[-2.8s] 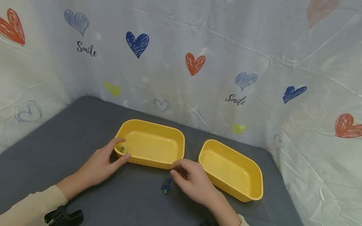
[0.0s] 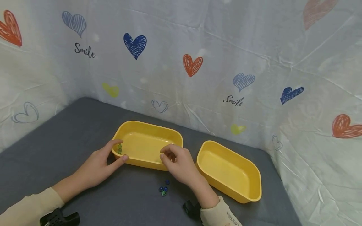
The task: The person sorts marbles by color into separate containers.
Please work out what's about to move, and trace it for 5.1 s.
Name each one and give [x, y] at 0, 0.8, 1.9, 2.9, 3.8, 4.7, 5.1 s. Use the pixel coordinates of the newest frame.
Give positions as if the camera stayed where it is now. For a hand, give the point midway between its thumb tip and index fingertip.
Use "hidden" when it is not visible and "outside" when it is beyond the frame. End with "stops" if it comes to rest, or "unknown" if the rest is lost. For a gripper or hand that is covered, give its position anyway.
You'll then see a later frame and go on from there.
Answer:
right hand: [159, 155] [159, 157] [154, 172] [152, 189] [160, 195] [161, 199] [162, 196]

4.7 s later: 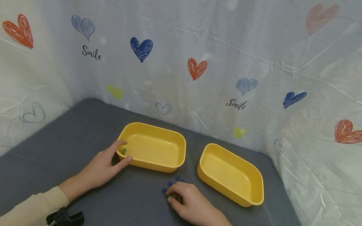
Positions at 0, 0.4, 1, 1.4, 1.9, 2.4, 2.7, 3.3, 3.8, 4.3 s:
green marble: [169, 197] [170, 195] [171, 187] [173, 176] [175, 166] [171, 158] [169, 155] [170, 151] [161, 162] [161, 162]
right hand: [165, 200] [165, 197] [168, 189] [170, 179] [172, 169] [167, 161] [165, 158] [165, 153] stops

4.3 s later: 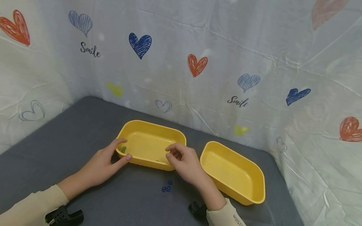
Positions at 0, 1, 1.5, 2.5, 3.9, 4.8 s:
left hand: [126, 148] [126, 149] [127, 149] [127, 149] [126, 148] [137, 169]
right hand: [164, 153] [174, 161] [187, 161] [240, 161] [253, 181] [251, 184]

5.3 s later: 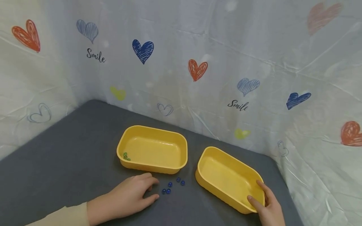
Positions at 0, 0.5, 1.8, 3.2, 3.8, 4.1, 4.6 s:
blue marble: [169, 191] [169, 191] [190, 184] [218, 168] hidden hidden hidden
left hand: [158, 193] [164, 194] [192, 188] [220, 171] [219, 170] stops

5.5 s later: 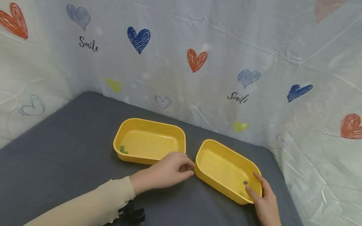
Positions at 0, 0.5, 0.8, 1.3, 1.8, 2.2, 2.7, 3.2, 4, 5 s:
blue marble: hidden hidden hidden hidden [161, 181] [162, 182] [170, 184] [183, 181] [208, 171] [206, 161]
left hand: [194, 173] [180, 184] [174, 186] [167, 185] [163, 185] [163, 187] [170, 188] [185, 186] [211, 176] [208, 164]

